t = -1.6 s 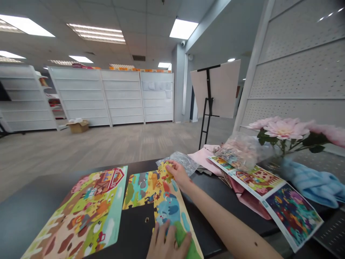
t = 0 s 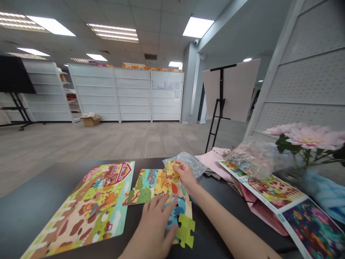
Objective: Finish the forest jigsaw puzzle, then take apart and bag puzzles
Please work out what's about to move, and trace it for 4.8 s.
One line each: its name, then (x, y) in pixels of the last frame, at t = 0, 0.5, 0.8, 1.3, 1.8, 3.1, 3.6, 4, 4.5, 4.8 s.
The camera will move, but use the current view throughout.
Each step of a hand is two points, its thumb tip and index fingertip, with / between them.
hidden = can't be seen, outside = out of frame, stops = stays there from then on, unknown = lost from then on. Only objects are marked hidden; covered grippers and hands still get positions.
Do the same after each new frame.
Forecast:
forest jigsaw puzzle pieces: (170, 186) (168, 186) (168, 187) (156, 192) (153, 190) (153, 189) (147, 193) (137, 198) (155, 206) (149, 203)
left hand: (169, 226)/(176, 202) (193, 236)/(198, 233) (138, 192)/(140, 184) (138, 209)/(144, 188) (142, 181)/(147, 174) (148, 191)/(144, 178) (140, 190)/(136, 182) (135, 187)/(132, 180) (153, 192)/(151, 185) (149, 192)/(147, 185)
right hand: (173, 165)/(172, 162) (173, 165)/(173, 162) (172, 165)/(173, 162) (158, 183)/(156, 182) (152, 184)/(150, 177) unknown

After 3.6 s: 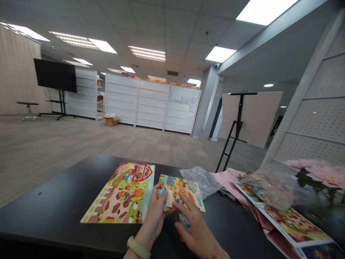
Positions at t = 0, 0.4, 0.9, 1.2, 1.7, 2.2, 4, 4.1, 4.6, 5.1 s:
forest jigsaw puzzle pieces: (172, 194) (165, 196) (179, 206) (172, 204) (178, 206) (184, 213) (181, 202) (182, 200) stops
left hand: (169, 190)/(163, 183) (164, 187)/(160, 180) (178, 194)/(175, 189) (173, 194)/(170, 188) (178, 192)/(175, 190) (185, 199)/(181, 195) (178, 188)/(178, 189) (181, 189)/(177, 187) (181, 191)/(177, 187) (184, 193)/(178, 187)

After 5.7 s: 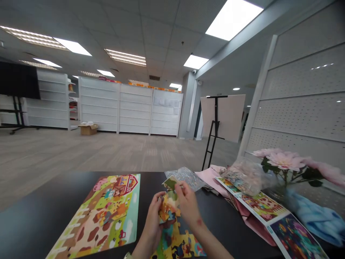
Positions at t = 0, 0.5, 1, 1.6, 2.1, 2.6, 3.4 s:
forest jigsaw puzzle pieces: (169, 206) (166, 209) (166, 214) (167, 213) (162, 211) (158, 211) (154, 204)
left hand: (164, 195)/(164, 193) (163, 195)/(162, 194) (167, 202)/(163, 199) (168, 204)/(164, 198) (166, 201)/(162, 198) (159, 195)/(162, 197) unknown
right hand: (175, 184)/(173, 191) (171, 200)/(174, 195) outside/(192, 257) (215, 229)/(208, 220) (179, 214)/(166, 210) (164, 221)/(154, 205) (185, 213)/(183, 207)

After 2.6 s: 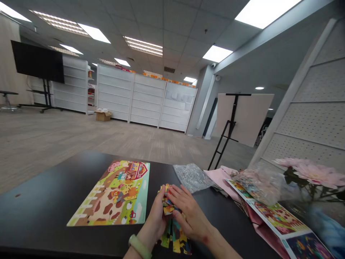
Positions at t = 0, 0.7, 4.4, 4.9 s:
forest jigsaw puzzle pieces: (169, 201) (164, 194) (152, 190) (159, 194)
right hand: (175, 212)/(166, 196) (194, 210)/(192, 203) (167, 258)/(162, 257) (170, 238)/(166, 226)

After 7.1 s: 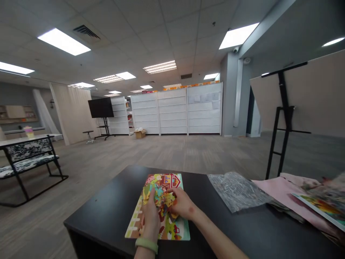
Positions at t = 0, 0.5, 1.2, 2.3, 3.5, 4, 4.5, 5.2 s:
forest jigsaw puzzle pieces: (157, 197) (151, 194) (207, 205) (219, 187) (230, 193) (223, 195) (216, 191) hidden
clear plastic bag: (237, 191) (237, 191) (237, 191) (237, 191) (204, 200) (199, 179) (207, 190) (203, 190)
left hand: (157, 188)/(155, 186) (154, 186)/(150, 185) (215, 213)/(205, 186) unknown
right hand: (172, 211)/(168, 194) (176, 190)/(177, 184) (214, 186)/(210, 180) (227, 184)/(220, 179) (237, 188)/(223, 185) (215, 189)/(214, 181) (222, 183)/(214, 186) (215, 183)/(212, 188)

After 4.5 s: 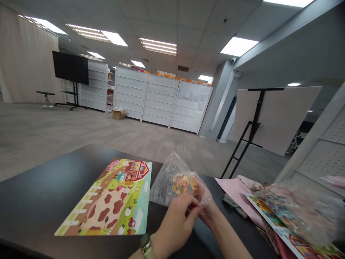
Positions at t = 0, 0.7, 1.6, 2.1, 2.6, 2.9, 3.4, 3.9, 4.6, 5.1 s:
forest jigsaw puzzle pieces: (184, 185) hidden (126, 172) (97, 172) (68, 173) stops
farm jigsaw puzzle: (113, 197) (113, 197) (113, 197) (113, 197) (159, 208) (169, 210) (168, 199) (173, 207) stops
clear plastic bag: (175, 182) (171, 182) (125, 160) (78, 159) (74, 166) stops
red barn puzzle pieces: hidden hidden hidden hidden hidden hidden (145, 171) (145, 174) (143, 171) (162, 185)
left hand: (198, 208)/(201, 212) (179, 180)/(176, 183) (127, 159)/(128, 150) (95, 180)/(98, 160) (146, 248)/(151, 213) (152, 219)/(159, 200) (145, 173)/(148, 165) (146, 178)/(151, 170) (147, 171)/(149, 165) (168, 185)/(167, 178)
right hand: (193, 178)/(183, 180) (185, 177)/(181, 182) (188, 183)/(185, 183) (182, 192)/(177, 194) (183, 191)/(178, 193) (184, 190)/(184, 185) (191, 196)/(190, 183) (196, 191)/(192, 181) (193, 185)/(193, 179) (190, 181)/(190, 176)

